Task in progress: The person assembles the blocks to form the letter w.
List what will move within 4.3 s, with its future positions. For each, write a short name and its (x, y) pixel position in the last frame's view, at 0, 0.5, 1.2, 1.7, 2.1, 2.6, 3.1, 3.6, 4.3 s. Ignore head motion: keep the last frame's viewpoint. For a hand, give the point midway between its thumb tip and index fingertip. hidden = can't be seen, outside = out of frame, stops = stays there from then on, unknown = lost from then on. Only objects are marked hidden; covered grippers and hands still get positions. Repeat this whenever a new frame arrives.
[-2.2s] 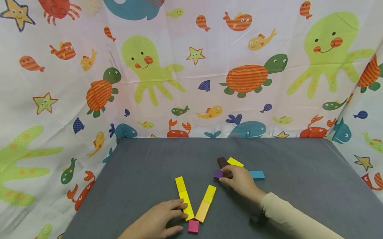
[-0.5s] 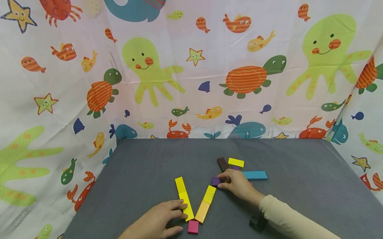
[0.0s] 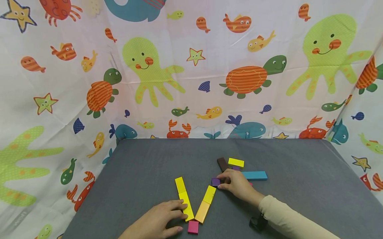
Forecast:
dark brown rectangular block: (223, 164) (223, 164) (223, 164) (223, 164) (223, 164) (223, 165) (223, 166) (224, 179) (225, 195)
right hand: (218, 182) (218, 182) (225, 159) (226, 163) (226, 163) (225, 163) (225, 164) (227, 178) (228, 193)

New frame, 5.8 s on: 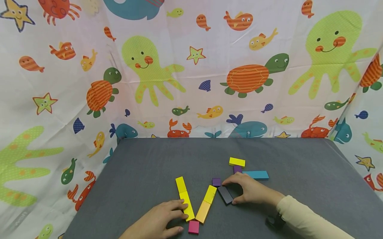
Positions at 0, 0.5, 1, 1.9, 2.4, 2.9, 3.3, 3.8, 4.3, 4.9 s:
purple rectangular block: (238, 169) (238, 169) (238, 169) (238, 174) (238, 175) (238, 175) (238, 174) (236, 175) (237, 196) (239, 218)
right hand: (227, 193) (229, 185) (238, 173) (240, 172) (240, 172) (240, 172) (240, 172) (238, 173) (239, 191) (240, 210)

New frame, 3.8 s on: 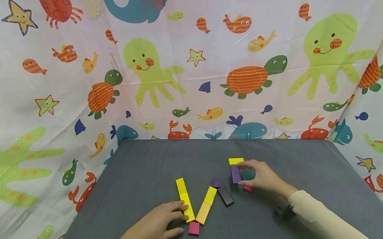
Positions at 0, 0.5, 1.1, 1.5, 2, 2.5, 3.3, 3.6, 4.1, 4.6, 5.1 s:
purple rectangular block: (235, 175) (236, 194) (238, 215) stops
right hand: (238, 174) (239, 192) (240, 211) (239, 212) (238, 211) (238, 211) (237, 213) (238, 214) (238, 215) (238, 214) (239, 211)

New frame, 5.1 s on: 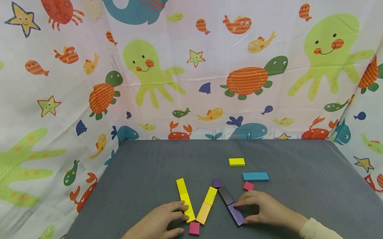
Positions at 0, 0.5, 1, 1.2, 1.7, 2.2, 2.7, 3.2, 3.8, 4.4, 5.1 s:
small pink square block: (248, 187) (248, 187) (248, 187) (248, 187) (249, 187) (247, 188) (248, 188) (250, 195) (250, 207) (251, 218) (250, 229)
right hand: (239, 212) (245, 194) (249, 187) (249, 186) (249, 184) (249, 185) (251, 187) (254, 194) (252, 205) (254, 215) (254, 226)

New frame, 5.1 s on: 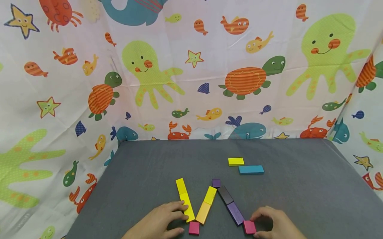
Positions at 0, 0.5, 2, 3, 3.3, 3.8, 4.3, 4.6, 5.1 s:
right hand: (253, 225) (252, 227) (254, 209) (248, 170) (248, 169) (248, 169) (249, 168) (250, 169) (253, 171)

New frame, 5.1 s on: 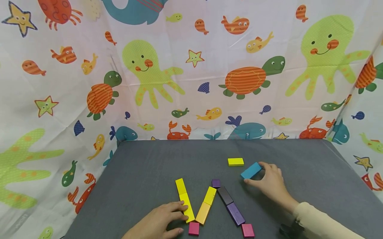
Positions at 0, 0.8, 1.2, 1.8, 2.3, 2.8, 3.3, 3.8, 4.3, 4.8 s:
long blue block: (251, 171) (250, 185) (250, 194) (253, 203) (254, 206) (254, 207) stops
right hand: (253, 171) (250, 184) (250, 192) (252, 200) (254, 203) (254, 206) (253, 207) (253, 208) (253, 208) (254, 198)

